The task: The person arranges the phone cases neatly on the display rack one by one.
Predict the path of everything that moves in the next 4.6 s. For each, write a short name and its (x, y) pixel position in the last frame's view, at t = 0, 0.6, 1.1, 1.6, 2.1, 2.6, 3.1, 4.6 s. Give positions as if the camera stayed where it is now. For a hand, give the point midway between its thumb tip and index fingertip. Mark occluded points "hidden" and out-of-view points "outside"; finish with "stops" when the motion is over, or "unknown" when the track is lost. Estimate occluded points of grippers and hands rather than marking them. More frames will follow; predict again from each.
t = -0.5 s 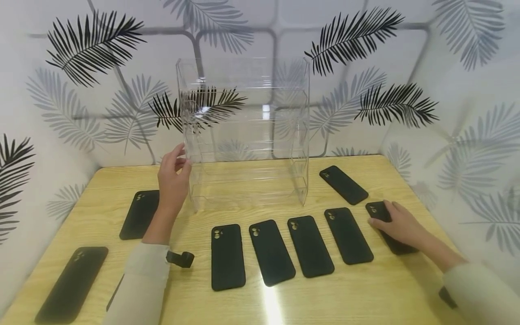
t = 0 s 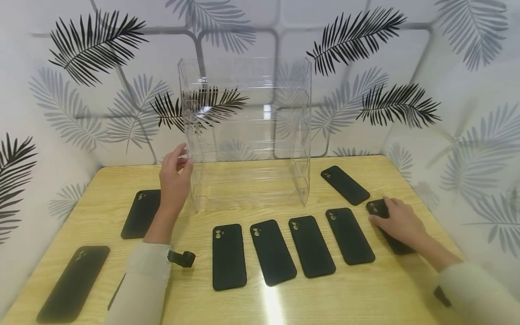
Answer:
black phone case: (391, 227) (374, 199) (344, 163) (312, 125) (287, 95) (279, 72) (277, 78) (274, 86)
right hand: (369, 202) (356, 177) (333, 142) (305, 106) (283, 76) (276, 56) (272, 61) (271, 70)

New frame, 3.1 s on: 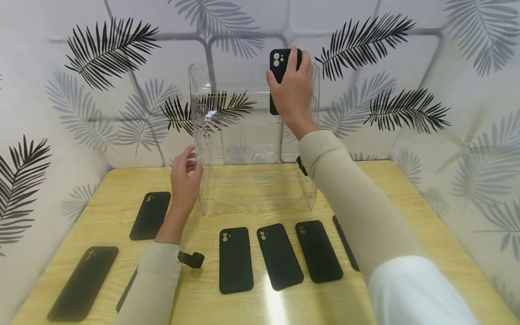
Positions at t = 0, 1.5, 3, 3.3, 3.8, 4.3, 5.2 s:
black phone case: (353, 190) (353, 190) (353, 190) (353, 190) (350, 190) (350, 190) (347, 175)
right hand: (281, 66) (280, 75) (329, 150) (332, 166) (331, 174) (330, 176) (332, 156)

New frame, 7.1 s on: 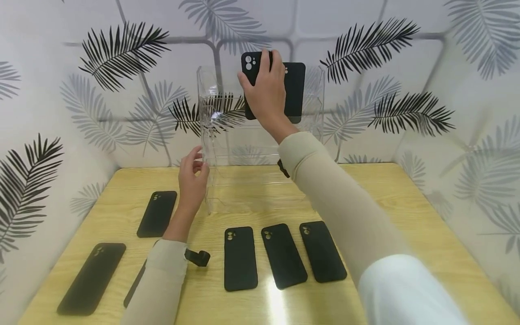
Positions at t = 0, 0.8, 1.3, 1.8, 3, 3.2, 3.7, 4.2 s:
right hand: (254, 68) (254, 73) (256, 77) (257, 80) (308, 150) (321, 170) (338, 207) (341, 217)

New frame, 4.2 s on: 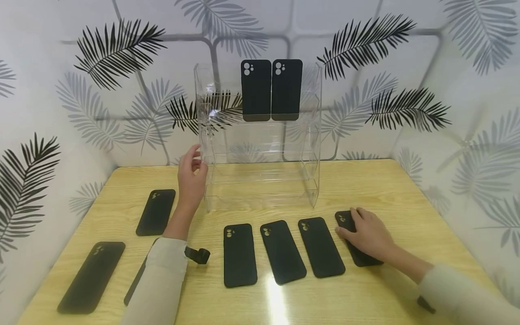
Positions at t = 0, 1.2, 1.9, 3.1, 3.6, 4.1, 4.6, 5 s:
black phone case: (359, 238) (331, 190) (284, 150) (230, 77) (224, 74) (222, 84) (222, 89) (223, 90)
right hand: (339, 213) (318, 168) (277, 128) (230, 60) (224, 57) (223, 68) (223, 75) (224, 76)

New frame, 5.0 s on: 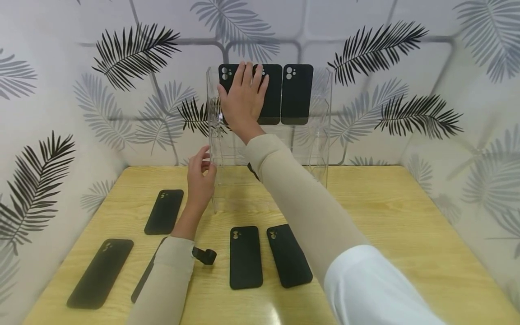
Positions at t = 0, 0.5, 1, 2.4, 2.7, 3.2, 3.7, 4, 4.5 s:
black phone case: (327, 254) (327, 254) (327, 254) (327, 254) (327, 254) (329, 253) (331, 253) (332, 252) (325, 228)

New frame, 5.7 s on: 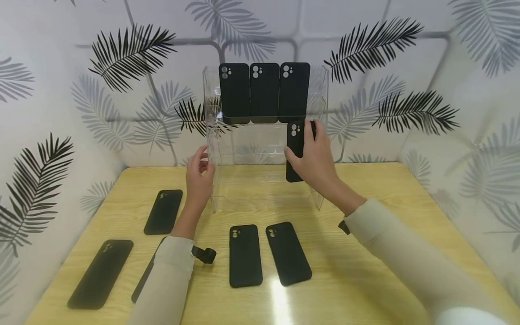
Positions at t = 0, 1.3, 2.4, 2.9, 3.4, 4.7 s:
black phone case: (301, 151) (291, 123) stops
right hand: (295, 135) (285, 110) (287, 110) (291, 126) (282, 185) (276, 231)

